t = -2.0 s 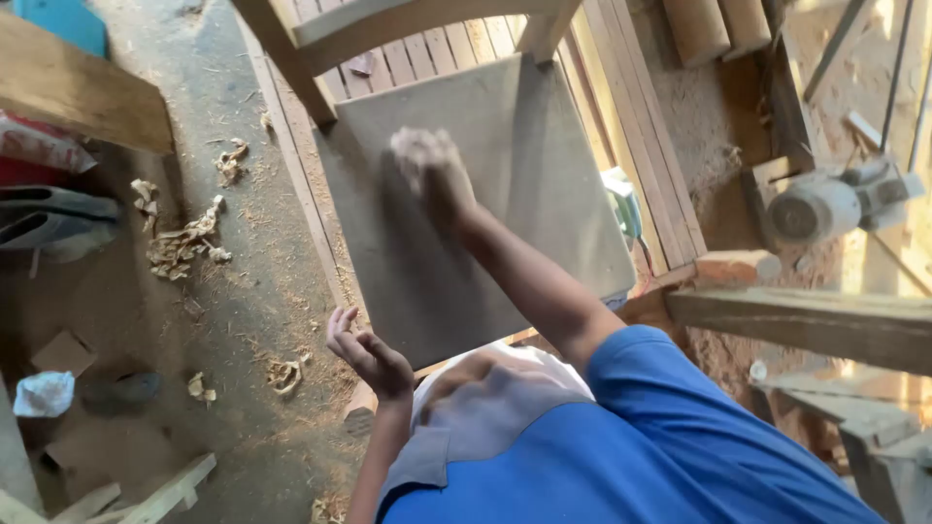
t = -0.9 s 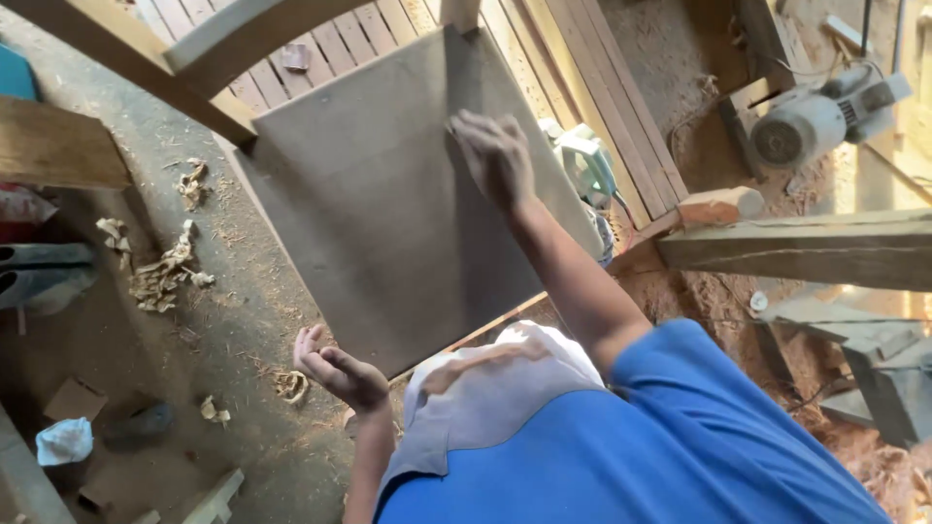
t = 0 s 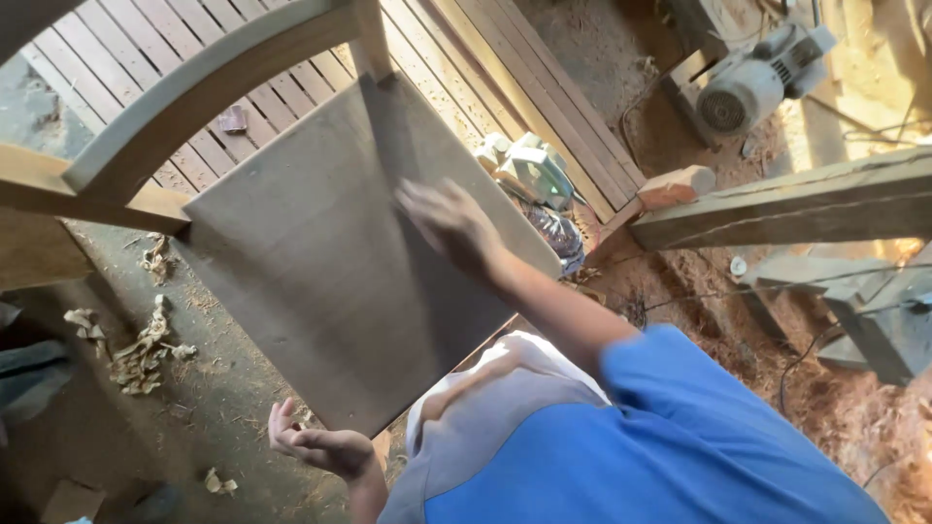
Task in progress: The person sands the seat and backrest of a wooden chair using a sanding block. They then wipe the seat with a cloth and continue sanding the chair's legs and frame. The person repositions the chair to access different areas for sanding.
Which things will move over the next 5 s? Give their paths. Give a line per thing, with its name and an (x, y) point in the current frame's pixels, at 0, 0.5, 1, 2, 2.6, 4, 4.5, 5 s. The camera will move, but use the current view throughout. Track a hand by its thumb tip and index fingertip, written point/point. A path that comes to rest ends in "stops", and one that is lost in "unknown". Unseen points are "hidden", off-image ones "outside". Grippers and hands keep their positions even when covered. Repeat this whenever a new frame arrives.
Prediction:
small piece of sandpaper: (409, 198) (370, 141) (450, 171) (542, 275) (478, 308) (320, 314) (264, 277) (340, 404)
left hand: (294, 439)/(290, 406) (289, 442)/(289, 407) (293, 435)/(294, 402) (297, 428)/(292, 403) (291, 445)/(262, 435) (289, 464)/(276, 420) (296, 470)/(277, 426) (299, 483)/(278, 433)
right hand: (421, 219)/(398, 201) (365, 133)/(369, 146) (448, 179)/(440, 165) (547, 274)/(542, 264) (490, 315)/(470, 290) (330, 360)/(305, 299) (265, 329)/(254, 265) (369, 436)/(326, 397)

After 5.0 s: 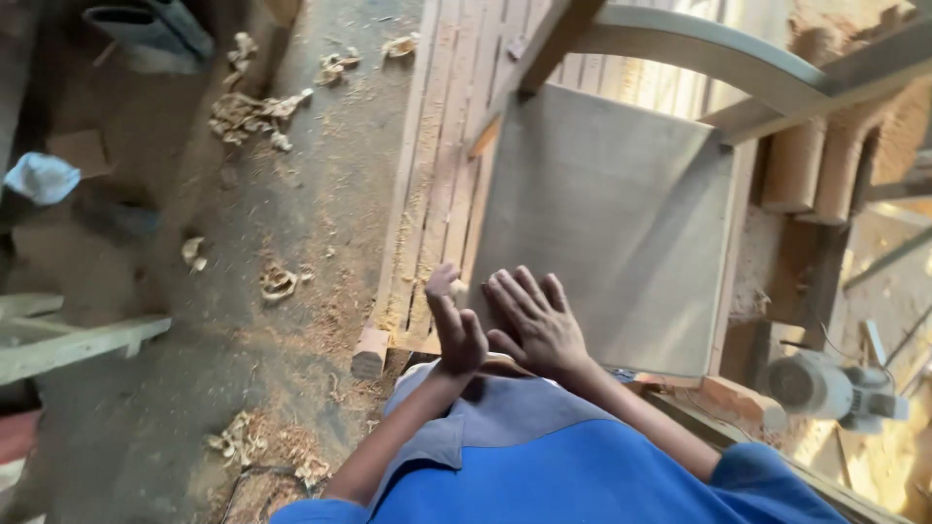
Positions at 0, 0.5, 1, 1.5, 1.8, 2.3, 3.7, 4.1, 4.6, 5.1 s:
small piece of sandpaper: (495, 298) (465, 313) (500, 308) (527, 288) (635, 198) (604, 291) hidden hidden hidden hidden
left hand: (464, 321)/(457, 273) (391, 332)/(377, 306) (405, 319)/(402, 285) (496, 316)/(469, 275) (503, 315)/(475, 274) (502, 312)/(473, 276) (612, 270)/(610, 226) (618, 270)/(614, 226) (545, 282)/(497, 246) (508, 299)/(481, 267)
right hand: (490, 339)/(492, 284) (465, 352)/(455, 312) (496, 351)/(490, 302) (511, 326)/(514, 277) (618, 212)/(633, 175) (585, 319)/(604, 279) (693, 217)/(722, 192) (682, 301)/(714, 269) (672, 299)/(705, 264) (666, 138)/(700, 117)

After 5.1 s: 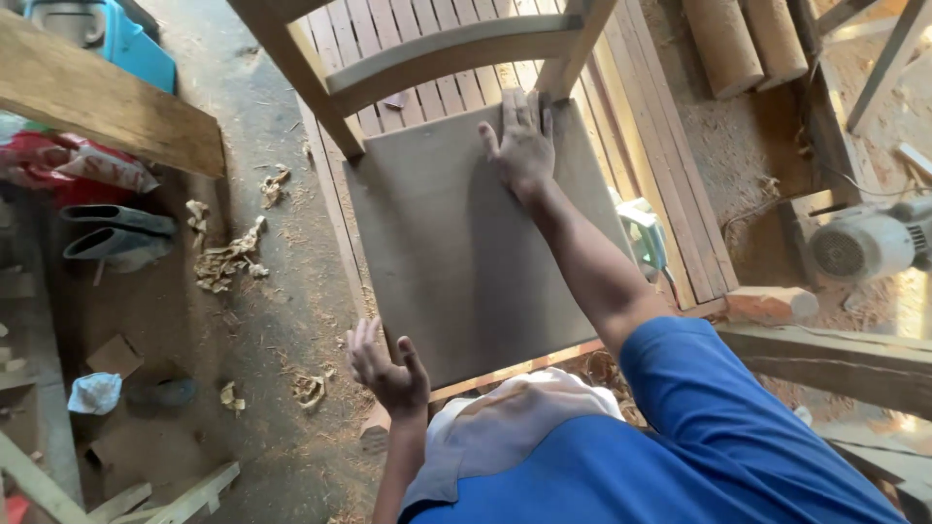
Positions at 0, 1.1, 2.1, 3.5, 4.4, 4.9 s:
small piece of sandpaper: hidden hidden hidden (604, 274) (434, 346) (473, 325)
blue patterned cloth rag: (635, 313) (635, 313) (635, 313) (635, 313) (635, 313) (619, 280)
left hand: (401, 340)/(377, 320) (400, 342)/(377, 324) (386, 352)/(372, 327) (372, 376)/(336, 339) (448, 353)/(415, 315) (501, 323)/(455, 294)
right hand: (482, 124)/(506, 89) (340, 205)/(356, 150) (370, 262)/(376, 206) (570, 298)/(600, 261) (449, 356)/(433, 333) (652, 304)/(652, 295)

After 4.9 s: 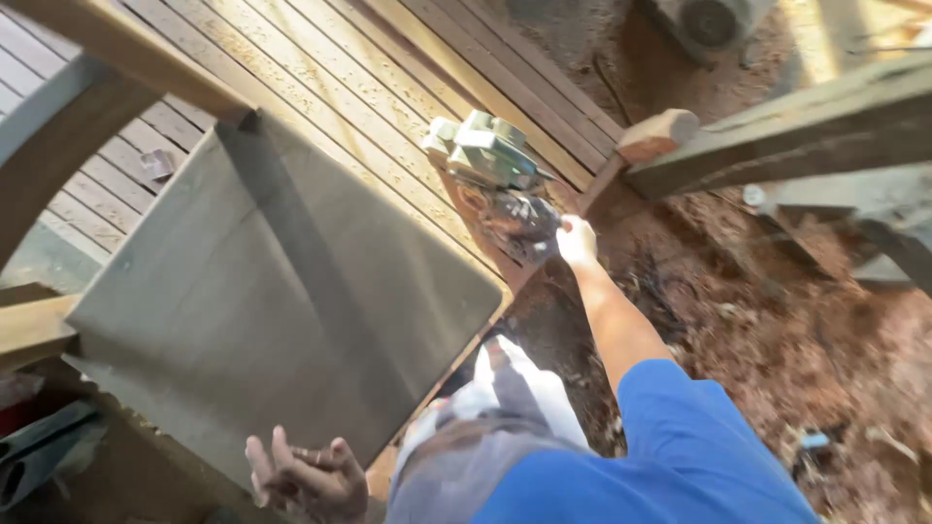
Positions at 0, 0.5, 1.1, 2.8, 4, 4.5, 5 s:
small piece of sandpaper: (309, 463) (312, 440) hidden hidden hidden hidden hidden
blue patterned cloth rag: (518, 223) (568, 258) (748, 349) (329, 179) (488, 137) (289, 77) (238, 218)
left hand: (336, 444)/(277, 433) (342, 414)/(276, 410) (307, 458)/(288, 454) outside/(277, 520) (239, 495)/(234, 494) (242, 483)/(269, 477) (240, 498)/(257, 487)
right hand: (562, 230)/(559, 218) (608, 252)/(624, 258) (755, 317)/(786, 340) (254, 113)/(320, 110) (466, 168)/(455, 166) (274, 95)/(250, 35) (154, 292)/(144, 280)

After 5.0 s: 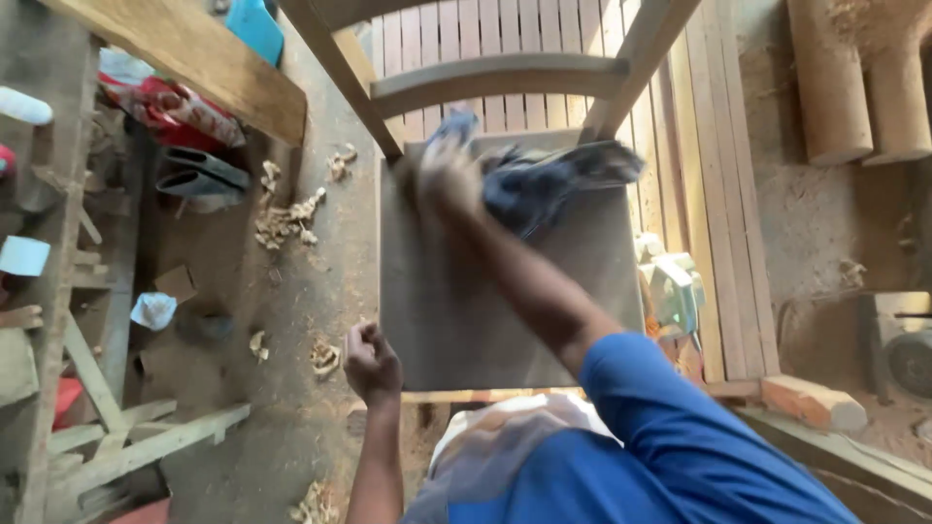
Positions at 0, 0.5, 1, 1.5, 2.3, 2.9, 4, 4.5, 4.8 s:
small piece of sandpaper: hidden hidden hidden hidden (622, 278) (635, 236) (634, 313) (669, 324) (663, 326)
blue patterned cloth rag: (527, 178) (552, 143) (570, 180) (599, 353) (726, 357) stops
left hand: (368, 328)/(372, 332) (351, 332)/(363, 323) (315, 343)/(327, 322) (307, 310)/(330, 297) (613, 277)/(631, 238) (557, 332)/(564, 307) (394, 250)/(381, 261) (393, 253)/(372, 258) (394, 257)/(371, 257)
right hand: (438, 172)/(440, 161) (530, 144)/(540, 158) (469, 201)/(478, 210) (571, 413)/(570, 403) (626, 286)/(629, 258) (634, 229)/(644, 226) (626, 303)/(640, 301) (675, 315)/(673, 316) (662, 330)/(681, 313)

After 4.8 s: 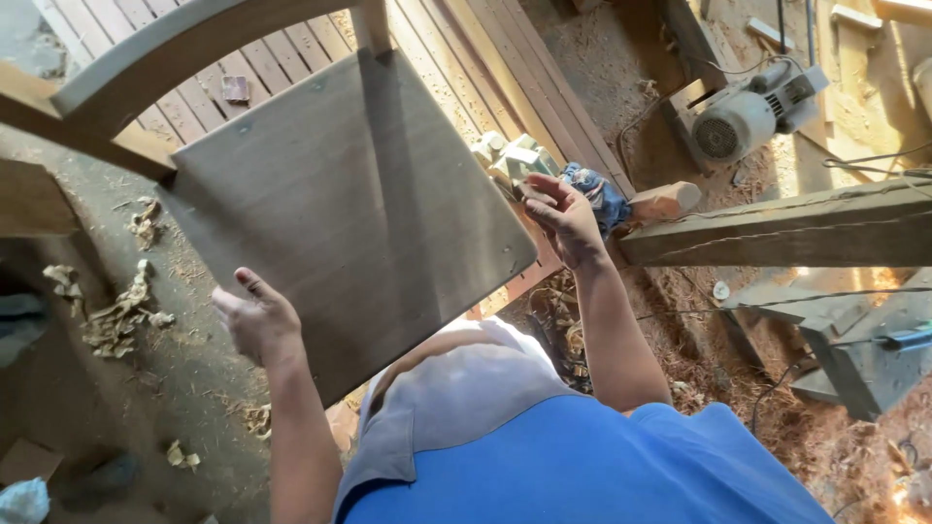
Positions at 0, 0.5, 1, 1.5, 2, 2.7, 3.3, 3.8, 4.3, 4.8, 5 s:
small piece of sandpaper: (526, 194) (475, 270) (456, 202) (432, 103) (429, 106) (243, 140) (190, 163) (209, 195) (226, 255) (288, 315) (217, 234)
left hand: (236, 273)/(216, 288) (243, 273)/(222, 288) (243, 271)/(217, 284) (244, 265)/(212, 282) (247, 264)/(213, 283) (272, 326)/(254, 331) (246, 390)/(238, 362) (241, 389)/(246, 357) (239, 420)/(234, 374) (235, 458)/(260, 417) (238, 469)/(264, 429)
right hand: (526, 197)/(534, 174) (469, 278)/(471, 267) (466, 217)/(446, 196) (443, 123)/(427, 103) (445, 121)/(425, 102) (258, 159)/(231, 132) (204, 181)/(174, 150) (228, 205)/(183, 177) (236, 273)/(204, 256) (312, 318)/(275, 317) (248, 266)/(218, 252)

